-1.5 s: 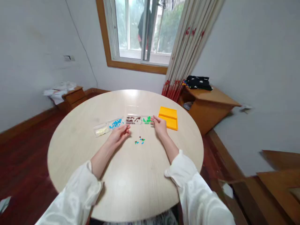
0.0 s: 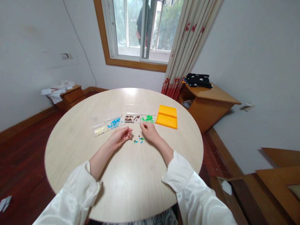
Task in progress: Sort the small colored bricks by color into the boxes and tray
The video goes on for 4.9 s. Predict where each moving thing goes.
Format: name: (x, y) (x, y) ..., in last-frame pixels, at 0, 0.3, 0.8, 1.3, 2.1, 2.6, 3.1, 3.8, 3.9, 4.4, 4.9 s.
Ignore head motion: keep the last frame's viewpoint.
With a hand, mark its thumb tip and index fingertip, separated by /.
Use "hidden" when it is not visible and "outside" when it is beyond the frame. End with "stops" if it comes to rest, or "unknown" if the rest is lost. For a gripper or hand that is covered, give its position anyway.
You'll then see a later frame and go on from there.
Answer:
small green brick: (143, 139) (143, 139) (143, 139) (143, 139) (141, 127) (140, 129) (140, 127) (146, 122) (149, 120) hidden hidden
small green brick: (135, 141) (135, 141) (135, 141) (135, 141) (135, 138) (132, 133) (132, 130) hidden hidden hidden (126, 127)
left hand: (130, 127)/(131, 130) (131, 126)/(131, 130) (137, 141)/(137, 140) (138, 144)/(138, 141) (135, 140)/(138, 139) (130, 133)/(134, 134) (132, 131)/(133, 131) (134, 130)/(132, 128) (133, 129)/(132, 129) (127, 122)/(121, 131) (129, 124)/(126, 130)
right hand: (141, 124)/(144, 130) (151, 117)/(149, 117) (151, 118)/(147, 116) (144, 143)/(143, 140) (140, 127)/(141, 126) (140, 128)/(138, 129) (140, 127)/(138, 125) (145, 121)/(145, 120) (147, 118)/(148, 119) (152, 118)/(150, 115) (140, 128)/(139, 126)

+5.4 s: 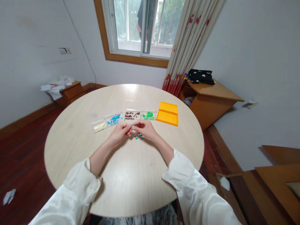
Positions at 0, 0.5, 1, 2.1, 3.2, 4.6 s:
small green brick: (131, 126) (131, 128) (131, 125) (151, 115) hidden hidden
left hand: (134, 125)/(131, 131) (134, 125)/(132, 129) (132, 123)/(132, 129) (134, 136)/(137, 137) (135, 138)/(137, 140) (134, 127)/(127, 129)
right hand: (131, 129)/(130, 126) (131, 129)/(132, 126) (132, 127)/(132, 126) (151, 116)/(149, 115) (152, 114)/(150, 111) (133, 126)/(133, 127)

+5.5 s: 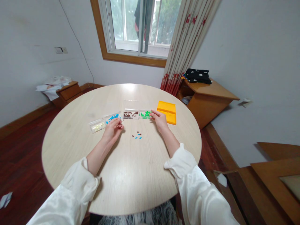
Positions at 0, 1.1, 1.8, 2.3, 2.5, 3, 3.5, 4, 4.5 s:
small brown brick: (138, 132) (138, 132) (138, 121) (136, 124) (135, 124) stops
small brown brick: (133, 136) (134, 135) (131, 126) (131, 124) stops
left hand: (122, 119)/(119, 120) (135, 136)/(136, 136) (131, 128)/(132, 127) (132, 126)/(131, 125) stops
right hand: (151, 113)/(150, 111) (139, 133)/(136, 134) (138, 122)/(135, 121) (135, 126)/(135, 124) stops

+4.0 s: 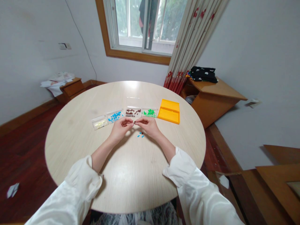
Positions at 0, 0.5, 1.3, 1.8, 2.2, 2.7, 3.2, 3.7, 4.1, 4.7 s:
small brown brick: (135, 122) (135, 122) (135, 122) (135, 122) (136, 123) (136, 119) (138, 119) (139, 118) (138, 112) (138, 111)
left hand: (135, 124)/(133, 123) (135, 124)/(133, 122) (135, 124)/(136, 121) (137, 124)/(137, 122) (136, 124)/(135, 123) (130, 120)/(130, 120) (134, 123)/(135, 123) (130, 121)/(132, 120) (129, 123)/(131, 122) (132, 125)/(131, 128)
right hand: (134, 123)/(135, 123) (134, 123)/(134, 123) (134, 124)/(135, 124) (134, 124)/(135, 124) (134, 124)/(134, 119) (136, 120)/(135, 120) (133, 122)/(131, 125) (138, 118)/(137, 119) (139, 113)/(138, 111) (141, 113)/(138, 110)

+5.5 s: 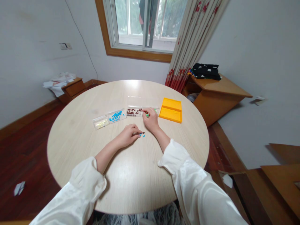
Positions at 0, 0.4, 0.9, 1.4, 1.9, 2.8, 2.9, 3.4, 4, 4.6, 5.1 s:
small blue brick: (140, 135) (139, 134) hidden hidden hidden (119, 113) stops
left hand: (141, 135)/(144, 134) (139, 135)/(141, 135) (138, 135)/(142, 136) (127, 116)/(126, 117) (120, 111)/(119, 115) (120, 115)/(119, 112) (120, 114)/(119, 112) (118, 113)/(117, 113) (115, 110)/(115, 112) (117, 112)/(116, 113) (119, 115)/(117, 111)

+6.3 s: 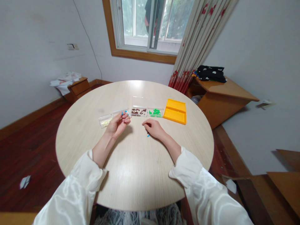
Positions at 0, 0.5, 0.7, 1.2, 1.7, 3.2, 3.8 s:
small blue brick: (123, 113) (122, 113) (123, 113) (124, 114) (117, 113) hidden hidden
left hand: (123, 111)/(122, 114) (120, 110)/(120, 115) (121, 111)/(122, 114) (122, 112)/(123, 112) (117, 112)/(115, 111) (123, 114)/(127, 111) (126, 113)/(126, 112)

